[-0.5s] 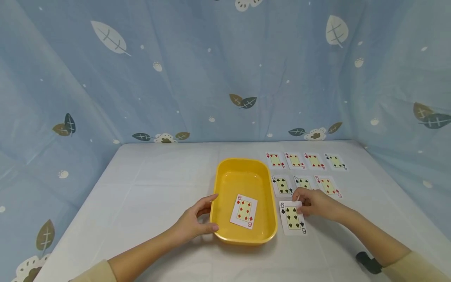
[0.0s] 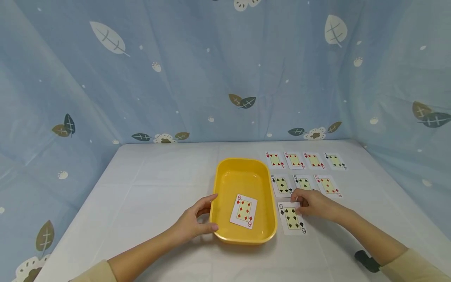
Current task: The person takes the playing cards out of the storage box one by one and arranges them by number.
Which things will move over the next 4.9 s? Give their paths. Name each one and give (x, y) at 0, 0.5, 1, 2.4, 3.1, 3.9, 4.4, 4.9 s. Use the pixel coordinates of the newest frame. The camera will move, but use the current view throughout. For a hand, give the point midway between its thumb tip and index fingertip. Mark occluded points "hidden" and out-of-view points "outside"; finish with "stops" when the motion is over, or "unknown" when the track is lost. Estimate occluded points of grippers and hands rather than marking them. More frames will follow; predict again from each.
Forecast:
right hand: (293, 209) (293, 210) (292, 210) (277, 192) (255, 189) (245, 208) (245, 209) (240, 206)

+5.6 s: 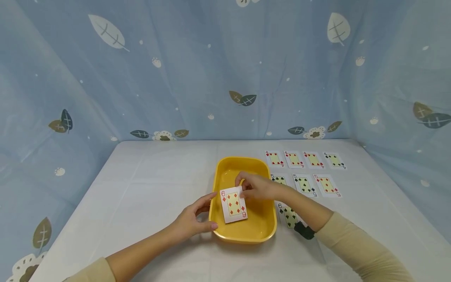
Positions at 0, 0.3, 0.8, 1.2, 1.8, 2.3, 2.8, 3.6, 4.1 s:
six of diamonds playing card: (233, 204) (236, 199) (253, 181) (267, 177) (290, 189) (313, 204) (324, 213) (319, 217) hidden
right hand: (236, 193) (240, 187) (260, 169) (275, 166) (299, 180) (320, 195) (331, 203) (323, 209) unknown

